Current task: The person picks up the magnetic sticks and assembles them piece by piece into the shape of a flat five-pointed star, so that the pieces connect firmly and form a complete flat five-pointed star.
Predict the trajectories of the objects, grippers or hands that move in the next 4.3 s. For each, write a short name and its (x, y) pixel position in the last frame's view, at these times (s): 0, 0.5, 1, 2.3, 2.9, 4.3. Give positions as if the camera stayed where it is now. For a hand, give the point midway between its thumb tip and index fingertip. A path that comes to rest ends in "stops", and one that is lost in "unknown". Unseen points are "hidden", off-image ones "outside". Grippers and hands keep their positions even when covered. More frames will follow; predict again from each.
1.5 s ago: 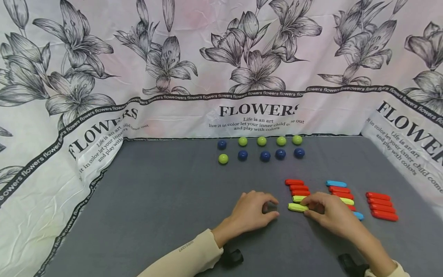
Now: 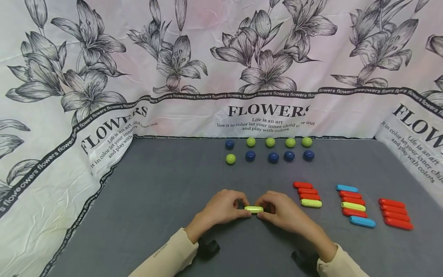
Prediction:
yellow-green magnetic stick: (254, 209) (246, 204) (246, 205) (247, 203) stops
left hand: (254, 211) (246, 206) (246, 206) (247, 204) (247, 204) (235, 160)
right hand: (259, 212) (249, 207) (248, 206) stops

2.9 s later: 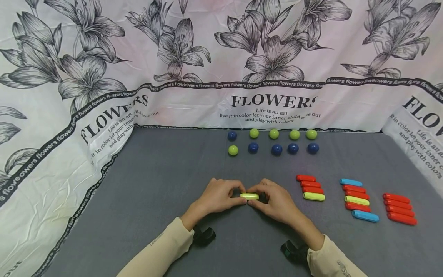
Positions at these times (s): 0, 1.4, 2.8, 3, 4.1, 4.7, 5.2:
yellow-green magnetic stick: (249, 196) (250, 195) (251, 194) (250, 195) (250, 195) (257, 198) (262, 195)
green magnetic ball: (233, 150) (233, 150) (238, 188) (236, 190) (236, 190) (243, 190) (251, 184)
left hand: (250, 197) (238, 152) (250, 190) (252, 194) (251, 194) (252, 191) (245, 177)
right hand: (250, 198) (252, 196) (252, 197) (252, 197) (253, 198) (254, 197) (259, 194)

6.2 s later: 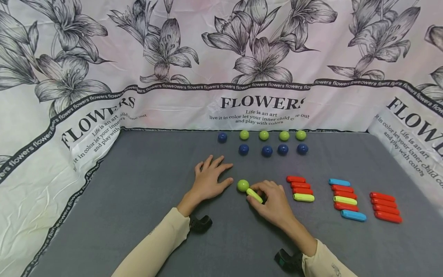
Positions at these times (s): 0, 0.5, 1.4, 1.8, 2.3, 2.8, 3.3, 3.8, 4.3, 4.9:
yellow-green magnetic stick: (255, 195) (253, 196) (253, 196) (252, 197) (252, 199) (252, 200) (249, 201) (244, 205) (239, 201) (235, 200)
green magnetic ball: (243, 185) (239, 188) (239, 188) (238, 191) (238, 192) (238, 193) (235, 191) (233, 196) (226, 198) (222, 199)
left hand: (236, 171) (247, 190) stops
right hand: (251, 194) (251, 195) (251, 195) (252, 198) (252, 199) (252, 201) (265, 207) (296, 189) (260, 161) (243, 152)

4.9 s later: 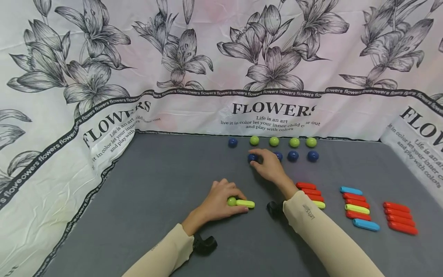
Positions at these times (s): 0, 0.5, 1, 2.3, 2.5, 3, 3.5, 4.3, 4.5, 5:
yellow-green magnetic stick: (245, 203) (241, 194) (240, 193) (241, 185) stops
green magnetic ball: (232, 202) (229, 197) (228, 195) (240, 175) stops
dark blue magnetic ball: (253, 158) (255, 180) (255, 192) (245, 200) stops
yellow-green magnetic stick: (318, 205) (318, 205) (318, 205) (318, 205) (318, 205) (314, 205) (283, 209) (265, 204) (266, 204) (261, 207)
left hand: (250, 205) (248, 196) (248, 194) (252, 200) unknown
right hand: (253, 156) (254, 180) (255, 193) (275, 198) (296, 197) (310, 205) (280, 210) (264, 205) (264, 206) (259, 208)

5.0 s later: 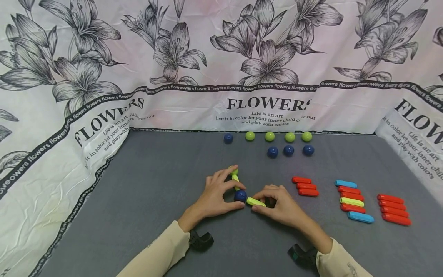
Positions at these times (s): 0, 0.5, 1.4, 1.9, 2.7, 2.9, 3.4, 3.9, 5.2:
yellow-green magnetic stick: (236, 181) (236, 181) (235, 177) (234, 171) (229, 172) stops
green magnetic ball: (235, 171) (234, 171) (233, 166) (236, 161) (229, 161) stops
dark blue magnetic ball: (240, 196) (240, 196) (237, 191) (231, 181) (229, 182) (229, 181) (228, 182) hidden hidden
yellow-green magnetic stick: (256, 203) (255, 202) (248, 200) (240, 194) stops
dark blue magnetic ball: (273, 152) (273, 152) (273, 152) (273, 152) (273, 152) (273, 152) (273, 152) (273, 152) (257, 198)
right hand: (255, 204) (254, 204) (255, 203) (254, 203) (260, 193) (264, 187) (271, 171) (271, 151) (257, 200)

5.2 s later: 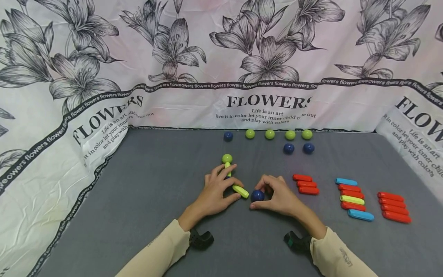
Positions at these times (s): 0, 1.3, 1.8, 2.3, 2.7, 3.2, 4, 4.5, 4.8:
yellow-green magnetic stick: (228, 169) (230, 184) (244, 192) (253, 200) (264, 204) (262, 206) (271, 212) (274, 220) (276, 227)
green magnetic ball: (227, 159) hidden (231, 197) (246, 213) (264, 220) (259, 221) (271, 226) (277, 237) (280, 246)
dark blue magnetic ball: hidden (244, 189) (256, 186) (260, 187) (266, 187) (267, 189) (272, 193) (273, 200) (272, 204)
yellow-green magnetic stick: (240, 191) (256, 181) (260, 173) (256, 176) (254, 179) (255, 181) (256, 186) (257, 195) (255, 202)
dark blue magnetic ball: (258, 196) (266, 175) (261, 163) (251, 165) (244, 170) (245, 171) (244, 180) hidden hidden
left hand: (245, 190) (233, 180) (249, 195) (254, 210) (254, 209) (254, 208) (251, 200) (271, 176) (288, 161)
right hand: (257, 198) (267, 176) (263, 176) (260, 182) (261, 183) (260, 184) (263, 189) (262, 198) (261, 205)

